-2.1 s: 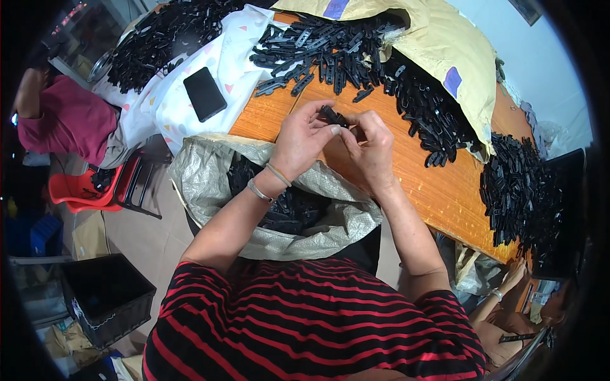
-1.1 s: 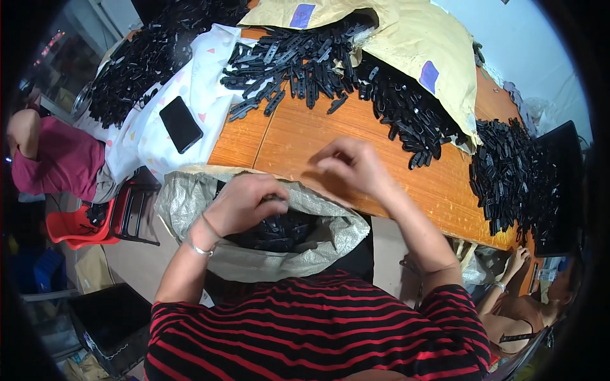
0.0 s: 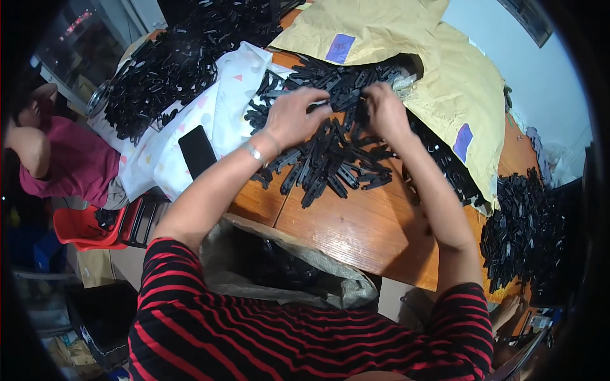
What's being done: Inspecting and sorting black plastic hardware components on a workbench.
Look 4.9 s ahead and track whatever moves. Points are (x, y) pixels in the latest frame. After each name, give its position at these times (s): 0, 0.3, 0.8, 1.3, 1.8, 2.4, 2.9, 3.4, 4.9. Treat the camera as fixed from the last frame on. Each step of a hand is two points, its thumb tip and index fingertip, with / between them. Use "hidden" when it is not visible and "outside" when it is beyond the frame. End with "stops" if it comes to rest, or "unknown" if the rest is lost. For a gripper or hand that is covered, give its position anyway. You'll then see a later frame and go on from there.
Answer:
pile of long black plastic parts: (329, 133) (334, 131) (337, 136) (326, 138) (325, 140) (325, 129) (321, 117) (325, 121) (332, 121)
left hand: (327, 114)/(325, 95) (322, 70)/(314, 56) (344, 77)/(330, 57) (320, 105)/(313, 89) (311, 103)/(296, 89) (281, 173)/(268, 136) (294, 148)/(285, 112) (245, 164)/(248, 145) (289, 181)/(296, 171)
right hand: (371, 102)/(365, 92) (370, 57)/(382, 53) (348, 67)/(361, 57) (332, 99)/(338, 91) (328, 114)/(331, 96) (302, 196)/(294, 165) (310, 164)/(303, 142) (264, 177)/(262, 171) (343, 179)/(345, 168)

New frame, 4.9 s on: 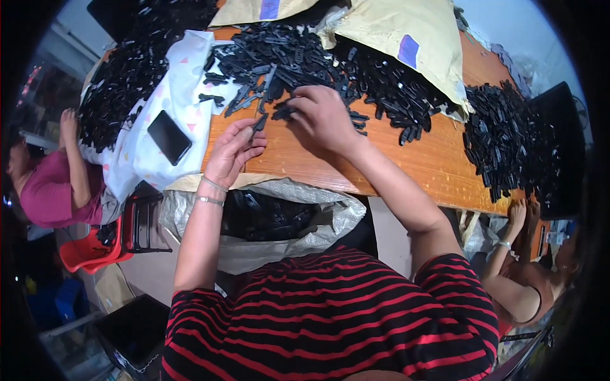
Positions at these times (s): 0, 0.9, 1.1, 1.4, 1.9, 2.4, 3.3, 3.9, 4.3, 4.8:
long black plastic lever: (258, 126) (273, 133) (275, 133) (276, 129) (277, 127) (280, 127) (283, 150) hidden hidden hidden
short black plastic cover: hidden (371, 135) (369, 135) (370, 133) (367, 135) (296, 130) (288, 149) hidden hidden hidden
left hand: (249, 129)/(254, 120) (268, 134)/(275, 122) (277, 136)/(279, 121) (285, 137)/(285, 123) (275, 127)/(280, 116) (286, 139)/(284, 124) (288, 154)/(284, 139) (259, 207)/(259, 201) (302, 122)/(308, 114) (305, 117)/(309, 115)
right hand: (300, 113)/(298, 103) (385, 136)/(383, 127) (376, 139)/(372, 127) (372, 140)/(374, 129) (366, 140)/(365, 128) (300, 140)/(295, 125) (287, 154)/(292, 133) (334, 170)/(336, 159) (415, 131)/(412, 123) (364, 138)/(368, 129)

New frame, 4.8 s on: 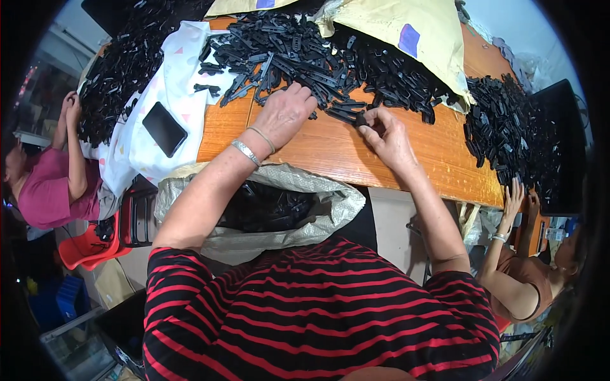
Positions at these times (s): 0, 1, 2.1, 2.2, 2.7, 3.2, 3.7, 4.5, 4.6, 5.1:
short black plastic cover: (362, 120) (323, 120) hidden hidden hidden hidden hidden hidden hidden hidden
long black plastic lever: hidden hidden (344, 117) (344, 117) (345, 112) (336, 114) (328, 111) (330, 119) (325, 117) hidden
short black plastic cover: hidden hidden (377, 113) (375, 113) (376, 116) (352, 114) (341, 116) (334, 120) (329, 119) hidden
left hand: (304, 106)/(308, 104) (325, 129)/(321, 103) (307, 152)/(305, 149) (336, 124)/(326, 132) (345, 117)/(334, 118) (336, 117)/(332, 97) (337, 123)/(332, 105) (336, 124)/(334, 109) (335, 125)/(331, 109) (291, 202)/(291, 191)
right hand: (364, 127)/(368, 118) (326, 130)/(333, 117) (379, 125)/(379, 120) (387, 118)/(382, 107) (381, 125)/(389, 117) (351, 125)/(353, 116) (342, 126)/(347, 117) (324, 126)/(339, 105) (323, 123)/(337, 104) (327, 170)/(329, 155)

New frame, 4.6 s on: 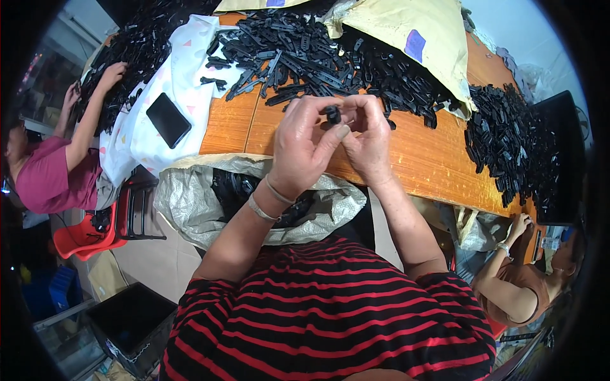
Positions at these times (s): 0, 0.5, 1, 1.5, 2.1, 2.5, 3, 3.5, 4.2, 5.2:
long black plastic lever: hidden hidden (300, 99) (308, 125) (300, 117) (298, 115) (303, 123) (296, 125) hidden hidden
short black plastic cover: hidden (383, 121) (380, 122) (376, 128) (317, 122) (309, 122) (305, 126) (298, 128) hidden hidden
left hand: (341, 122)/(337, 107) (293, 198)/(293, 187) (295, 106)/(291, 98) (298, 128)/(294, 125) (304, 125)/(296, 104) (314, 128)/(298, 96) (314, 136)/(305, 107) (309, 138)/(300, 106) (312, 111)/(313, 103) (314, 107)/(312, 96)
right hand: (328, 120)/(342, 103) (329, 168)/(332, 153) (383, 130)/(382, 117) (380, 134)/(383, 124) (321, 126)/(322, 112) (319, 130)/(317, 113) (302, 141)/(312, 118) (297, 141)/(309, 127) (383, 111)/(385, 105) (376, 118)/(377, 102)

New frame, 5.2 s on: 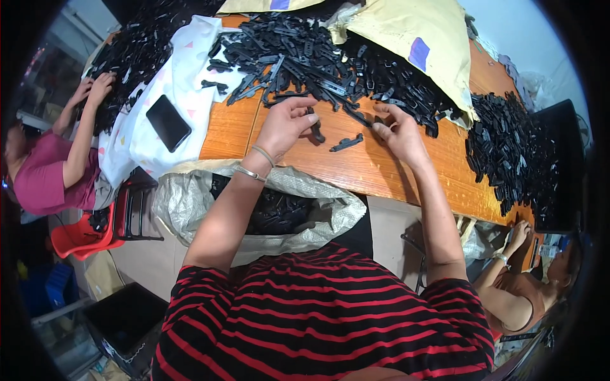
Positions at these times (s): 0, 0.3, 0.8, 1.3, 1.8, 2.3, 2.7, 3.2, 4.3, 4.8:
short black plastic cover: (379, 122) (341, 115) (327, 119) (325, 122) (320, 132) hidden hidden hidden hidden hidden
long black plastic lever: (346, 143) (346, 143) (346, 143) (346, 143) (346, 143) (346, 143) (345, 139) (329, 133) (316, 124) (313, 128)
short black plastic cover: hidden hidden hidden hidden hidden hidden hidden (368, 121) (337, 121) (332, 121)
left hand: (315, 114)/(314, 104) (310, 113)/(311, 106) (315, 118)/(314, 105) (319, 124)/(313, 102) (315, 136)/(307, 113) (272, 181)/(274, 173) (338, 142)/(339, 133) (327, 140)/(322, 131) (314, 127)/(323, 112) (308, 129)/(314, 118)
right hand: (377, 126)/(379, 111) (341, 117)/(348, 108) (331, 125)/(335, 116) (328, 131)/(333, 118) (315, 139)/(323, 126) (344, 157)/(348, 153) (386, 109)/(388, 102) (367, 126)/(378, 123) (339, 129)/(343, 119) (336, 133)/(338, 120)

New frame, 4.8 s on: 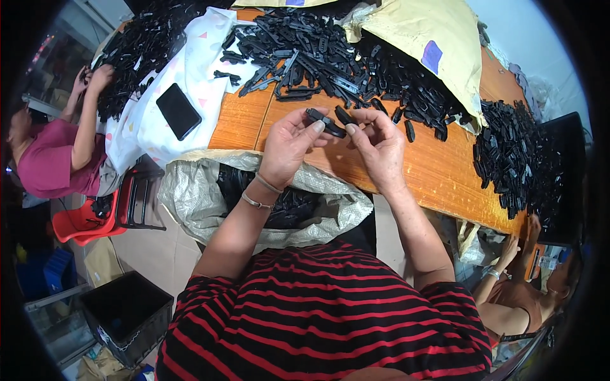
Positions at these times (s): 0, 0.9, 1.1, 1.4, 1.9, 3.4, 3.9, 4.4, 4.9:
long black plastic lever: (325, 123) (321, 122) (313, 126) (284, 159) hidden hidden hidden hidden hidden
short black plastic cover: (344, 117) (331, 124) (325, 129) (296, 163) hidden hidden hidden hidden hidden
long black plastic lever: hidden hidden hidden (368, 118) (368, 118) (330, 116) (328, 119) (322, 130) hidden
short black plastic cover: (396, 115) (396, 115) (396, 115) (396, 115) (397, 116) (345, 120) (338, 126) (328, 132) hidden
left hand: (320, 123)/(327, 112) (328, 131)/(327, 113) (322, 133)/(323, 118) (296, 158)/(293, 149) (345, 128)/(350, 124) (336, 125)/(339, 108) (344, 132)/(339, 107) (334, 137)/(333, 124) (273, 195)/(277, 179)
right hand: (347, 129)/(350, 116) (327, 133)/(337, 116) (320, 137)/(330, 122) (291, 175)/(303, 163) (399, 119)/(395, 111) (349, 127)/(353, 116) (344, 134)/(353, 126) (324, 139)/(333, 124) (322, 165)/(325, 151)

